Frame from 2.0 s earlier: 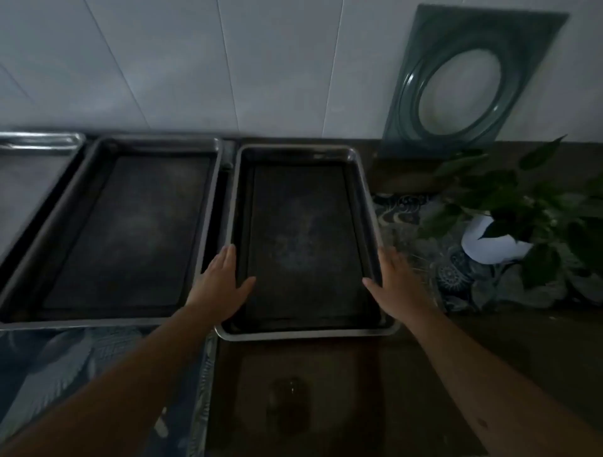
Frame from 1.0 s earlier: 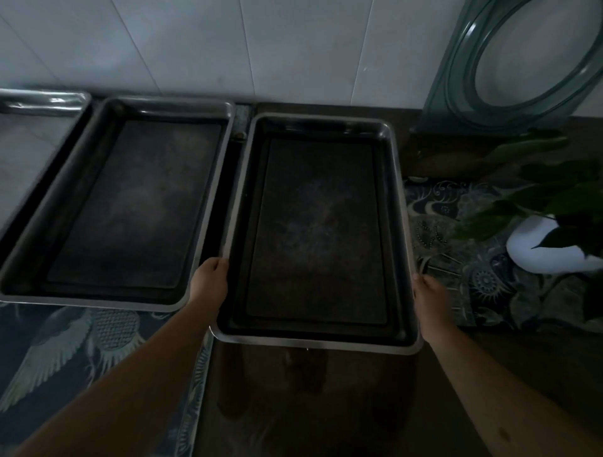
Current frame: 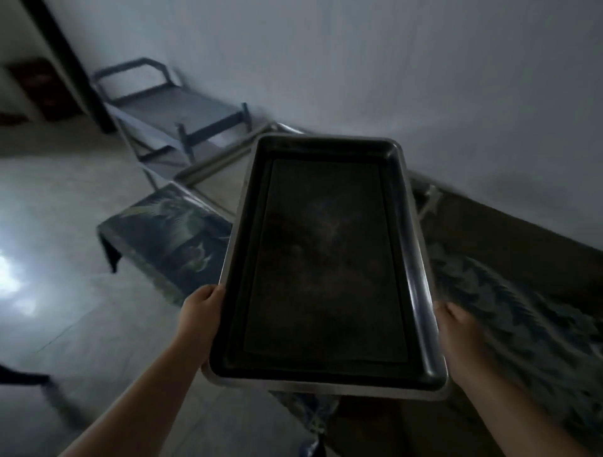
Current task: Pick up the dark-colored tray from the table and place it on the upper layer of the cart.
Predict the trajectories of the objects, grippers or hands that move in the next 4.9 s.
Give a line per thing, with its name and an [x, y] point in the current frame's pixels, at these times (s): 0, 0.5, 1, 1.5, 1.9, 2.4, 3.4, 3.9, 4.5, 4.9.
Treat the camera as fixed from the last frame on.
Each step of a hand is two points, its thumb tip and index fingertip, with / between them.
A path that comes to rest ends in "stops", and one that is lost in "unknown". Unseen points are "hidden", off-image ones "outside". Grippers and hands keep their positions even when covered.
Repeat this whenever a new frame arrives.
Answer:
dark metal tray with pale scuffed center: [326, 256] [97, 253] [4, 229] outside [35, 152] [98, 124] [136, 110] [148, 110] stops
left hand: [226, 288]/[233, 298] outside outside outside outside [33, 125]/[37, 132] [90, 109]/[93, 112] [101, 112]/[104, 116] [114, 108]/[116, 110] [114, 107]/[117, 109]
right hand: [435, 305]/[428, 324] [212, 250]/[209, 264] [119, 206]/[123, 221] [87, 170]/[97, 185] [104, 157]/[101, 166] [145, 138]/[140, 146] [170, 122]/[164, 127] [183, 119]/[179, 123] [146, 130]/[144, 130] [167, 125]/[166, 125]

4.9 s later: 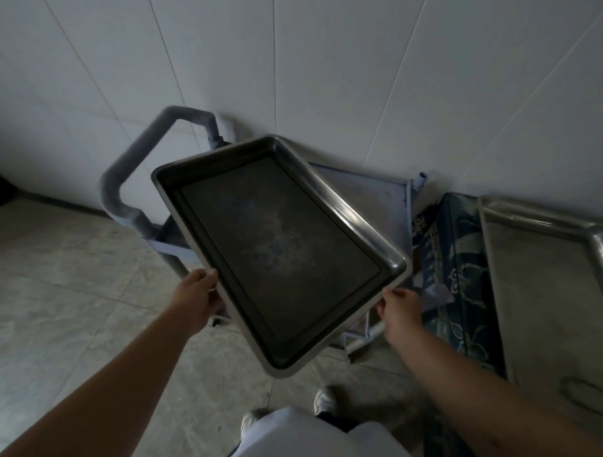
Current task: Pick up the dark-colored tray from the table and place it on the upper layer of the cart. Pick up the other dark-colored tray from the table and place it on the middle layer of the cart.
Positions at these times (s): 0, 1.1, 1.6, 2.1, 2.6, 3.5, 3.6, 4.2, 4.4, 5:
dark metal tray with pale scuffed center: [275, 245] [296, 216] [309, 200] stops
left hand: [216, 274]/[222, 276] [307, 270]/[312, 271] [307, 264]/[313, 269] [342, 314]/[348, 256] outside/[499, 396] outside outside outside outside outside
right hand: [383, 289]/[381, 290] [403, 245]/[404, 236] [381, 251]/[396, 231] [364, 318]/[404, 285] outside outside outside outside outside outside

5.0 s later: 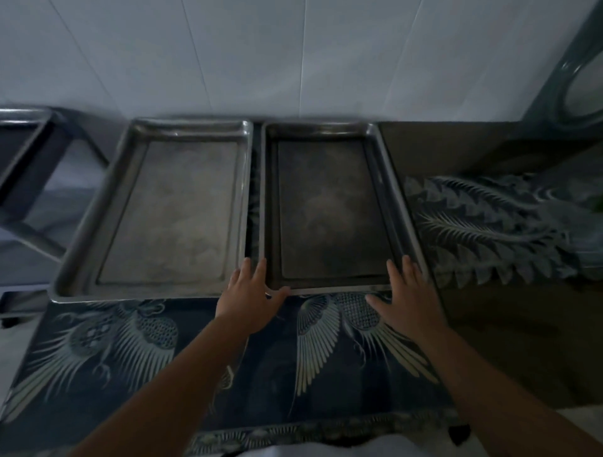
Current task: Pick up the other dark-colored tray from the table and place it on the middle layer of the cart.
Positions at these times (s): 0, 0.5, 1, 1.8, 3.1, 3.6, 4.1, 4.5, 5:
dark metal tray with brownish center: [330, 207] [330, 207] [333, 207] [313, 219] outside outside outside outside outside
left hand: [286, 288]/[261, 256] [279, 251]/[264, 254] [267, 245]/[274, 257] [235, 284]/[253, 292] outside outside outside outside outside
right hand: [366, 294]/[390, 259] [396, 252]/[415, 239] [417, 233]/[411, 239] [417, 242]/[410, 248] outside outside outside outside outside

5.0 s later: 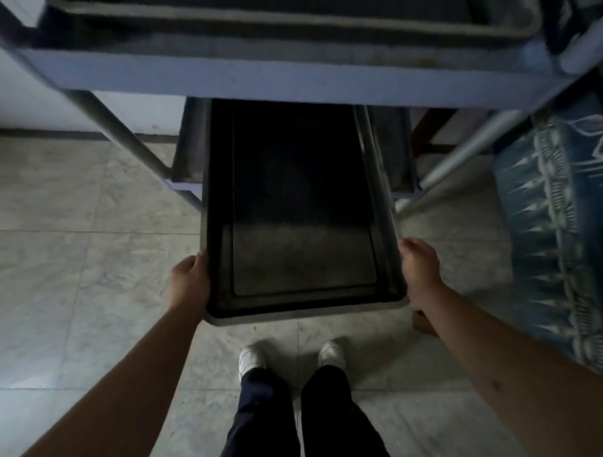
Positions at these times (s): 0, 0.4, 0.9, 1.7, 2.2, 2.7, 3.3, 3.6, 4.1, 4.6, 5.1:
dark metal tray with brownish center: [300, 200] [294, 180] [291, 176] [286, 175] [287, 179] [291, 163] [296, 151] [296, 141] [293, 128] [296, 136] [296, 136]
left hand: [202, 249]/[213, 271] [206, 215]/[215, 237] [216, 213]/[226, 225] [237, 233]/[251, 233] [245, 228]/[262, 229] [266, 204]/[277, 211] [286, 187]/[291, 190] [282, 173]/[286, 181] [294, 166]/[296, 171] [327, 209]/[313, 179] [403, 290]/[341, 164]
right hand: [400, 243]/[401, 256] [383, 221]/[383, 235] [374, 205]/[371, 208] [375, 162]/[375, 160] [363, 216]/[357, 221] [392, 176]/[391, 184] [369, 222]/[368, 227] [395, 194]/[389, 197] [401, 167]/[395, 171] [359, 211]/[378, 190] [442, 312]/[492, 214]

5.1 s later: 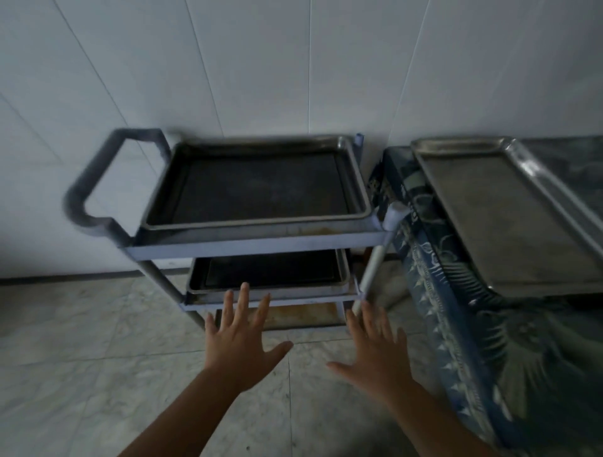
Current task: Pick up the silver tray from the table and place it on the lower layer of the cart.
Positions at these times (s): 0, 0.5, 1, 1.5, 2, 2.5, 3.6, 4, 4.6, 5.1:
shiny silver tray: [509, 217] [509, 217] [509, 217] [509, 217] [509, 217] [509, 217] [520, 214] [515, 212] [565, 265] outside
left hand: [291, 342]/[265, 291] [407, 382]/[375, 288] outside outside outside outside [472, 249]/[454, 252] [457, 245]/[451, 260] [493, 298]/[501, 319] [593, 402]/outside
right hand: [327, 360]/[350, 305] [431, 396]/[466, 328] outside outside outside outside outside/[599, 244] outside/[592, 244] outside outside

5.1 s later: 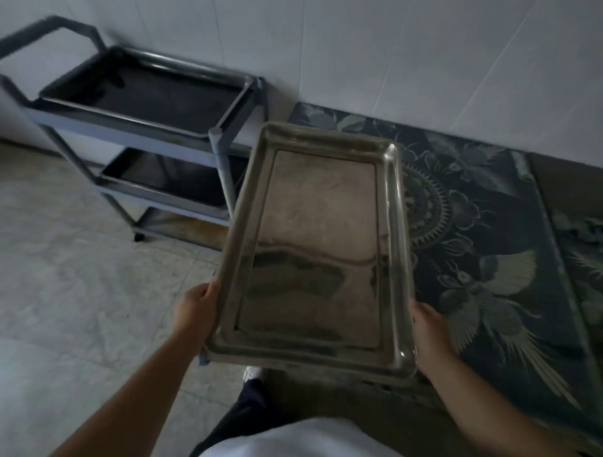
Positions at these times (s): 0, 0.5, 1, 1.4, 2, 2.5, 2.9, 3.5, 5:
shiny silver tray: [316, 247] [233, 280] outside outside [4, 296] [32, 256] [39, 248] [77, 279] [179, 242]
left hand: [216, 280]/[222, 303] [109, 387]/[128, 404] outside outside outside outside outside outside [135, 246]/[136, 255]
right hand: [409, 303]/[400, 313] [354, 309]/[349, 320] [171, 332]/[167, 340] [106, 355]/[104, 362] [124, 292]/[118, 299] [105, 299]/[95, 305] [83, 310]/[73, 313] [113, 344]/[104, 344] [209, 268]/[206, 272]

